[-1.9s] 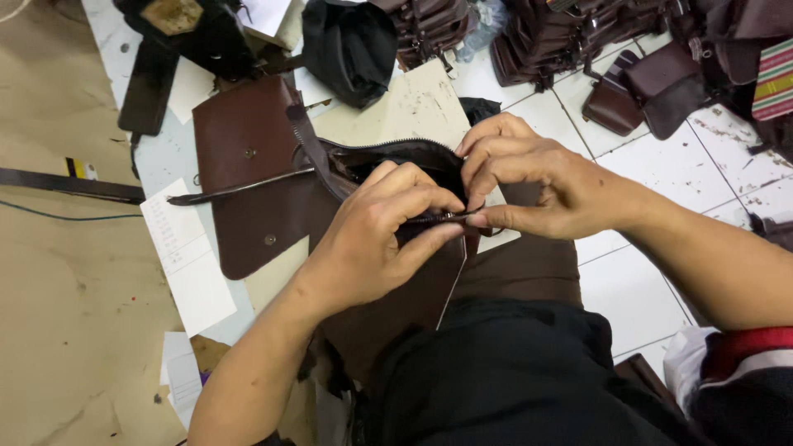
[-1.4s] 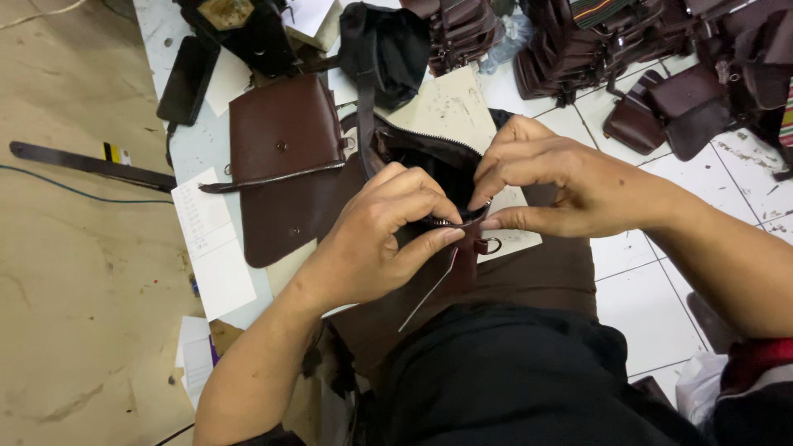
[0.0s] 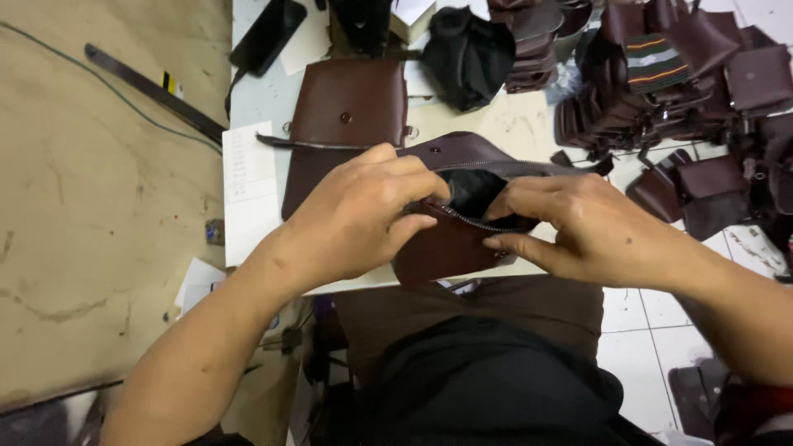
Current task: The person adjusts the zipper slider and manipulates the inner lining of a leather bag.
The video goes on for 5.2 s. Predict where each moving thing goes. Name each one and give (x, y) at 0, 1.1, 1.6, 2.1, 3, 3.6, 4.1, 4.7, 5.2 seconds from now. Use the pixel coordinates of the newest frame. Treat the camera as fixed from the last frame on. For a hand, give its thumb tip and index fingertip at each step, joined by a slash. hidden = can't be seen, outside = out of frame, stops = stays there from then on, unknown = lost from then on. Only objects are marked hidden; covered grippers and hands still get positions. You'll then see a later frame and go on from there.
brown leather zip bag with black lining: (461, 208) (477, 201) (460, 208) (451, 202) (441, 203) (439, 208) (431, 212) (424, 215) (436, 208)
left hand: (429, 226)/(440, 201) (430, 237)/(442, 194) (488, 261)/(495, 272) (411, 222)/(407, 208) (411, 227)/(412, 224) (390, 251)/(387, 255) (397, 242)/(388, 234) (407, 235)/(408, 231) (421, 229)/(418, 225)
right hand: (492, 253)/(488, 224) (540, 248)/(526, 247) (521, 215)/(508, 218) (516, 223)/(486, 213) (466, 233)/(454, 229) (431, 250)/(419, 248) (433, 223)/(426, 225) (454, 229)/(452, 231) (475, 227)/(449, 225)

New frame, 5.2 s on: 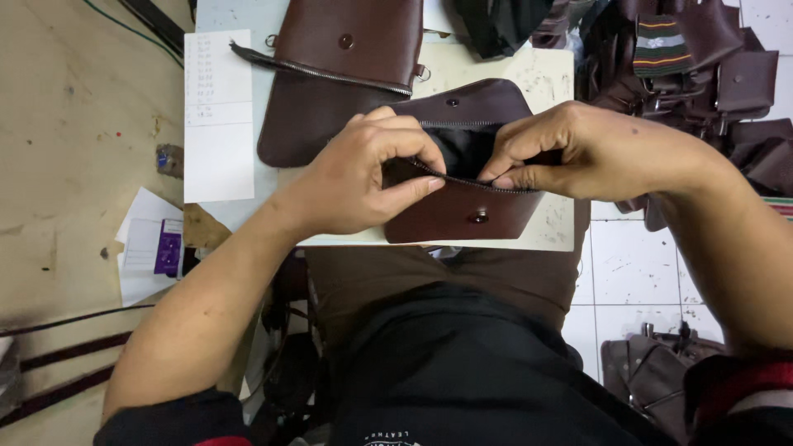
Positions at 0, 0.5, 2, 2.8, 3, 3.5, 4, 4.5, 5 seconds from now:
brown leather zip bag with black lining: (463, 164) (486, 160) (485, 160) (460, 161) (457, 161) (449, 162) (450, 161) (450, 161) (472, 166)
left hand: (442, 186)/(438, 181) (472, 194)/(470, 190) (469, 181)/(472, 180) (410, 181)/(420, 177) (407, 178)/(417, 174) (409, 173)/(412, 179) (409, 178)/(411, 174) (399, 175)/(397, 177) (448, 144)/(454, 155)
right hand: (506, 191)/(473, 186) (512, 192)/(486, 194) (514, 191)/(516, 185) (520, 181)/(496, 176) (517, 182)/(496, 178) (510, 190)/(496, 176) (509, 188)/(496, 177) (511, 190)/(500, 180) (510, 218)/(506, 171)

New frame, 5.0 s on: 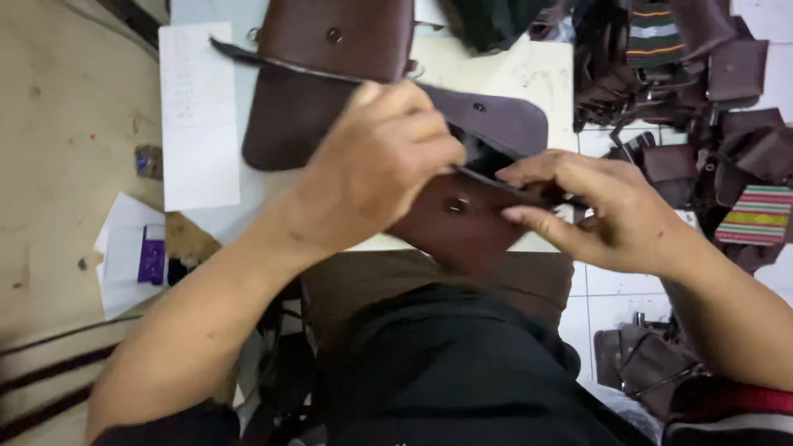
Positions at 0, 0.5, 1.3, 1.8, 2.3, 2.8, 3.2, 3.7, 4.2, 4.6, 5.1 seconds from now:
brown leather zip bag with black lining: (473, 171) (482, 166) (482, 180) (481, 176) (476, 181) (471, 190) (471, 183) (480, 182) (489, 181) (495, 192) (515, 177)
left hand: (447, 147)/(454, 160) (451, 192)/(464, 201) (433, 201)/(458, 219) (462, 208)/(449, 202) (452, 209)/(449, 208) (453, 217)/(450, 214) (453, 211)/(449, 199) (456, 210)/(456, 205) (462, 217)/(464, 209) (491, 224)/(477, 237) (472, 219)/(486, 221)
right hand: (514, 225)/(509, 176) (543, 220)/(511, 206) (511, 250)/(562, 258) (528, 209)/(495, 202) (494, 205)/(483, 203) (471, 171)/(472, 177) (507, 222)/(490, 207) (520, 221)/(497, 213) (526, 233)/(502, 224) (535, 249)/(515, 242) (548, 226)/(525, 221)

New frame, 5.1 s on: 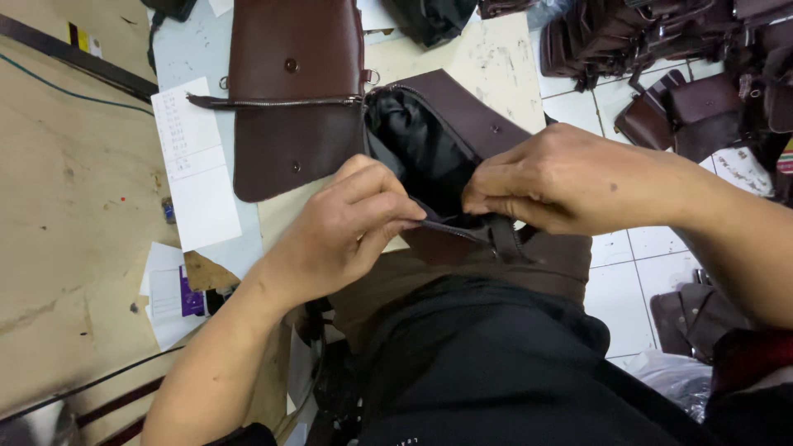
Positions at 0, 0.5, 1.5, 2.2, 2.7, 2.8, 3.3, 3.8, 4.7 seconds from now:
left hand: (410, 219)/(421, 220) (424, 240)/(415, 233) (414, 236)/(411, 233) (410, 233)/(414, 238) (418, 238)/(426, 227) (419, 237)/(427, 231) (420, 227)/(434, 227) (455, 233)/(452, 234) (467, 215)/(462, 212)
right hand: (492, 211)/(471, 210) (497, 221)/(466, 226) (502, 220)/(463, 226) (499, 223)/(475, 229) (509, 238)/(472, 236) (507, 240)/(472, 240) (474, 258)/(468, 229) (476, 250)/(476, 233) (542, 192)/(512, 191)

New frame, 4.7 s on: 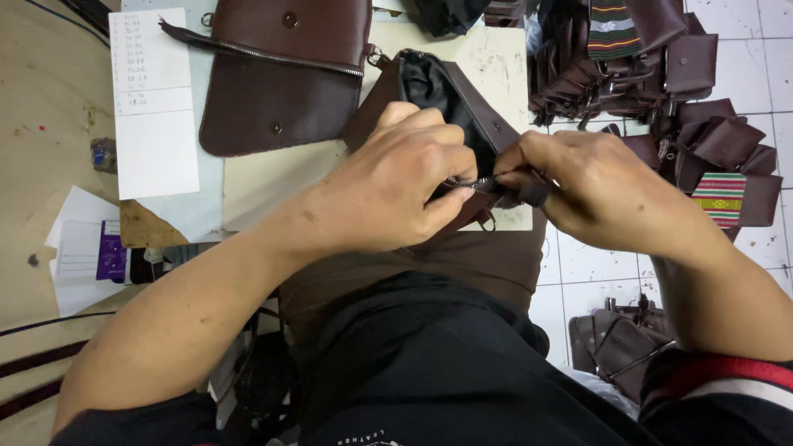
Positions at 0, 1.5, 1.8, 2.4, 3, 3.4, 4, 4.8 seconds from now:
brown leather zip bag with black lining: (456, 142) (468, 137) (466, 141) (473, 145) (474, 150) (465, 152) (461, 154) (460, 157)
left hand: (469, 192)/(463, 191) (481, 207)/(475, 197) (477, 209)/(485, 202) (464, 200)/(476, 218) (460, 216)/(469, 230) (451, 221)/(459, 234) (450, 221)/(455, 225) (443, 228)/(453, 230)
right hand: (538, 183)/(512, 178) (519, 217)/(499, 154) (514, 233)/(483, 179) (517, 217)/(485, 203) (497, 236)/(483, 224) (485, 244)/(492, 228) (473, 250)/(476, 233) (472, 251)/(465, 234)

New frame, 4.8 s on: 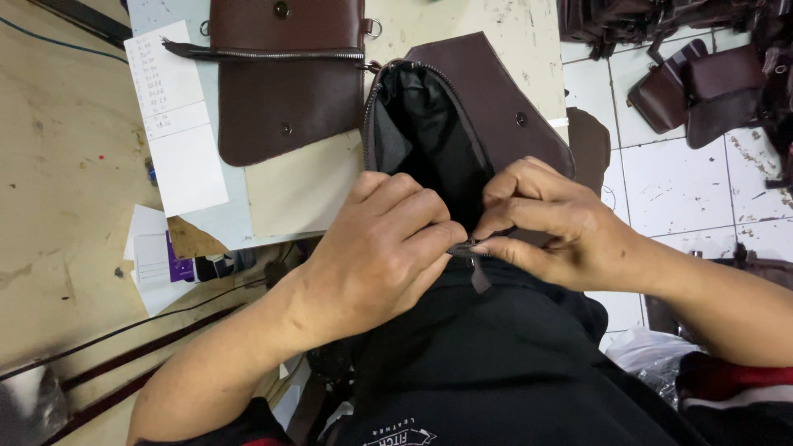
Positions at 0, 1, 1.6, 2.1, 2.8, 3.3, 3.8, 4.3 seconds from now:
brown leather zip bag with black lining: (458, 151) (446, 158) stops
left hand: (447, 233)/(456, 237) (441, 235)/(419, 251) (461, 261)/(451, 250) (467, 262)/(454, 257) (459, 260)/(457, 261) (465, 266)/(461, 262) (464, 260)/(458, 250) (470, 268)/(464, 260)
right hand: (483, 255)/(475, 235) (472, 260)/(464, 245) (475, 256)/(463, 245) (477, 259)/(467, 247) (479, 262)/(472, 252) (482, 268)/(467, 257) (477, 258)/(471, 242) (482, 271)/(465, 252)

